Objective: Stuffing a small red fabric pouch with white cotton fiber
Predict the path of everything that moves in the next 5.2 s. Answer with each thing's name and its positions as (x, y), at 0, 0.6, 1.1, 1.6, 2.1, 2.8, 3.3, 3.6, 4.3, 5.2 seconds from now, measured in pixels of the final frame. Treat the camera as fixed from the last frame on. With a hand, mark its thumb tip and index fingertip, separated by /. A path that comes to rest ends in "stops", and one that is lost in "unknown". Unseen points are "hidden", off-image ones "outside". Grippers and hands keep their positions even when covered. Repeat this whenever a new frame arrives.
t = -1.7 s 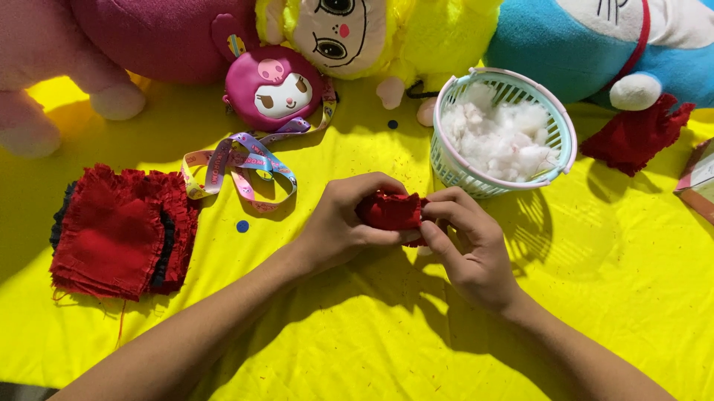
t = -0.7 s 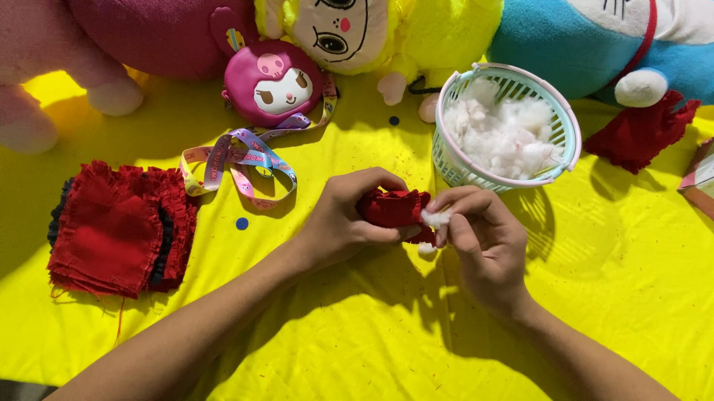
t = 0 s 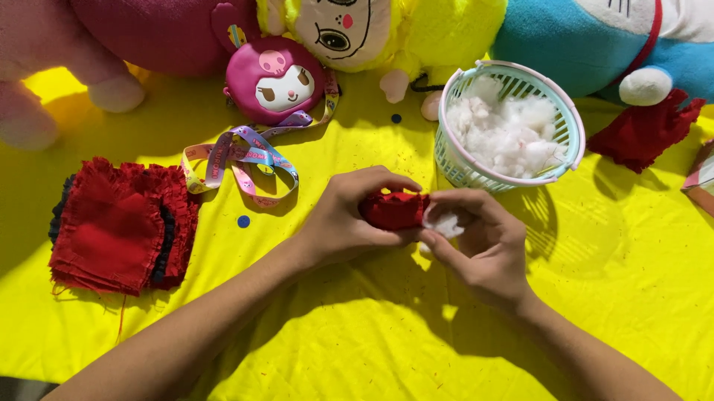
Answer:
small red fabric pouch: (395, 211) (394, 207) (386, 192) (391, 206) (391, 219) (398, 219) (396, 222) (394, 220) (398, 225) (393, 203)
wispy white cotton tuft: (444, 225) (440, 214) (440, 228) hidden hidden (425, 215) hidden hidden hidden hidden
left hand: (417, 231)/(419, 189) (416, 221)/(410, 200) (411, 204)/(403, 184) (416, 214)/(405, 195) (413, 194)/(398, 214) (409, 184)/(403, 211) (411, 188)/(406, 213) (409, 188)/(407, 210) (412, 196)/(411, 209) (414, 213)/(407, 183)
right hand: (420, 239)/(436, 193) (445, 218)/(452, 206) (440, 209)/(432, 198) (428, 232)/(407, 208) (414, 252)/(398, 247) (434, 221)/(437, 183) (424, 237)/(416, 235) (406, 237)/(403, 236) (418, 236)/(412, 236) (419, 217)/(416, 213)

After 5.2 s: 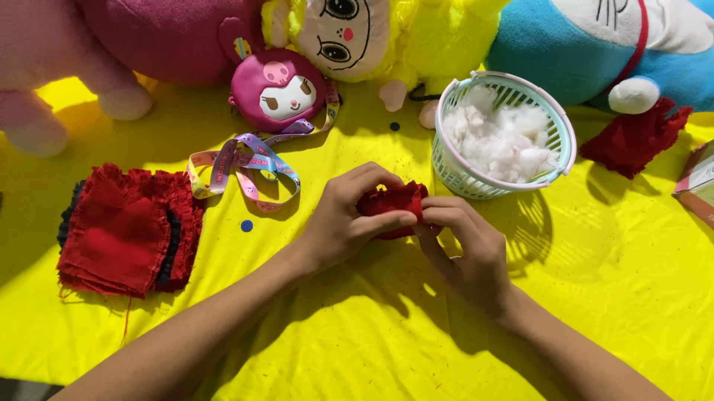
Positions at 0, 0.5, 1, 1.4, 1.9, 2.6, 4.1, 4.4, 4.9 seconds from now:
small red fabric pouch: (393, 208) (383, 181) (384, 196) (397, 212) (403, 217) (400, 212) (401, 211) (395, 206) (398, 217)
left hand: (413, 217)/(406, 189) (400, 199)/(392, 162) (400, 196)/(405, 175) (392, 219)/(417, 190) (391, 242)/(424, 182) (399, 242)/(422, 174) (416, 238)/(424, 174) (406, 204)/(413, 170) (401, 199)/(404, 187)
right hand: (418, 221)/(415, 217) (431, 216)/(441, 192) (430, 220)/(423, 205) (432, 215)/(426, 209) (426, 220)/(424, 210) (420, 226)/(417, 217) (411, 235)/(419, 208) (424, 220)/(425, 209) (426, 220)/(432, 214)

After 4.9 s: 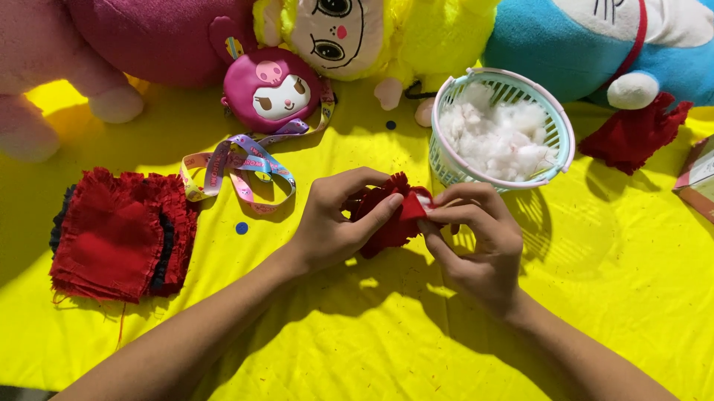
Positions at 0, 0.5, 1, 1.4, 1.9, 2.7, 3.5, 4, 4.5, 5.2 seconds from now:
small red fabric pouch: (393, 216) (394, 220) (394, 222) (394, 224) (392, 226) (390, 228) (391, 233) (391, 232) (389, 231) (395, 204)
left hand: (395, 198)/(398, 186) (396, 197)/(397, 188) (392, 193)/(395, 196) (393, 193)/(395, 199) (396, 198)/(397, 201) (398, 201)/(397, 204) (400, 197)/(402, 202) (397, 190)/(399, 196) (394, 186)/(396, 194) (400, 195)/(397, 190)
right hand: (422, 219)/(427, 213) (419, 222)/(426, 203) (414, 230)/(421, 210) (414, 230)/(421, 204) (409, 231)/(412, 213) (409, 234)/(406, 224) (399, 247)/(399, 244) (393, 252)/(409, 225) (398, 250)/(407, 236) (413, 225)/(424, 210)

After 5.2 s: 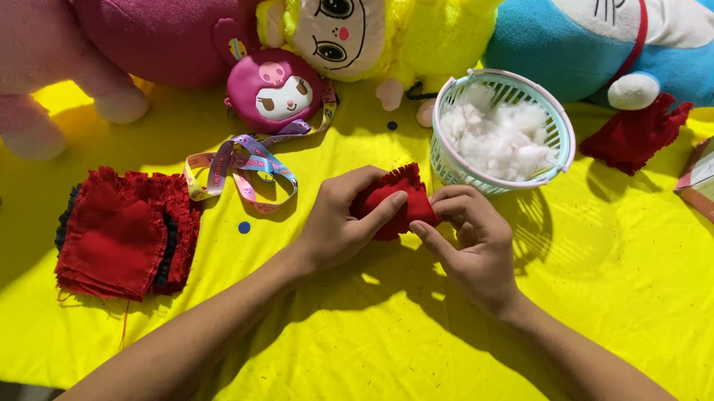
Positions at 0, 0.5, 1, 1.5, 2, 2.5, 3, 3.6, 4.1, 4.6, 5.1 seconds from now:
small red fabric pouch: (396, 204) (397, 210) (394, 205) (397, 212) (397, 208) (396, 221) (402, 219) (402, 239) (398, 239) (406, 211) (406, 211)
left hand: (401, 195)/(398, 190) (404, 204)/(400, 194) (392, 187)/(398, 185) (403, 205)/(402, 190) (403, 205)/(405, 183) (404, 215)/(407, 200) (395, 190)/(412, 201) (400, 195)/(409, 202) (406, 196)/(412, 202) (406, 201)/(402, 185) (411, 201)/(401, 170)
right hand: (414, 225)/(425, 211) (405, 238)/(410, 225) (408, 237)/(415, 200) (400, 243)/(406, 207) (402, 236)/(409, 197) (394, 251)/(400, 206) (409, 244)/(412, 208) (415, 243)/(404, 230) (408, 239)/(404, 233) (415, 231)/(430, 187) (498, 170)/(493, 169)

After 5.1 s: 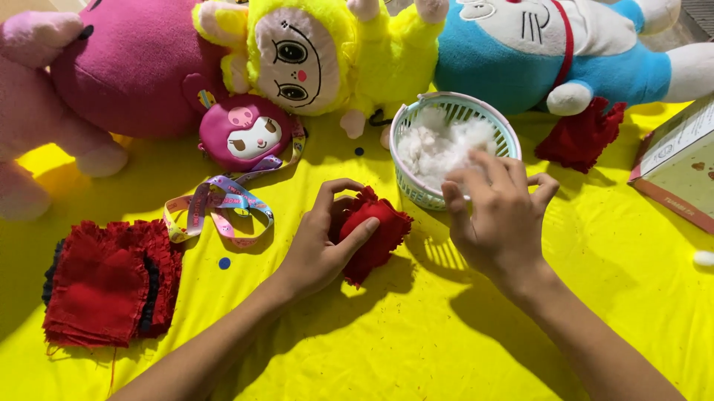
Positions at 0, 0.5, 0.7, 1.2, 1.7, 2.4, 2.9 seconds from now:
fluffy white cotton wad: hidden (430, 189) (390, 225) (381, 222) (391, 237) (398, 228) (404, 230)
left hand: (375, 222)/(365, 193) (379, 234)/(374, 184) (386, 252)/(391, 207) (373, 234)/(381, 213) (381, 247)/(386, 230) (376, 234)/(381, 226) (373, 233)/(377, 231)
right hand: (448, 185)/(452, 183) (432, 224)/(435, 205) (391, 242)/(386, 233) (389, 237)/(396, 222) (411, 226)/(396, 211) (407, 229)/(409, 217) (418, 224)/(429, 216)

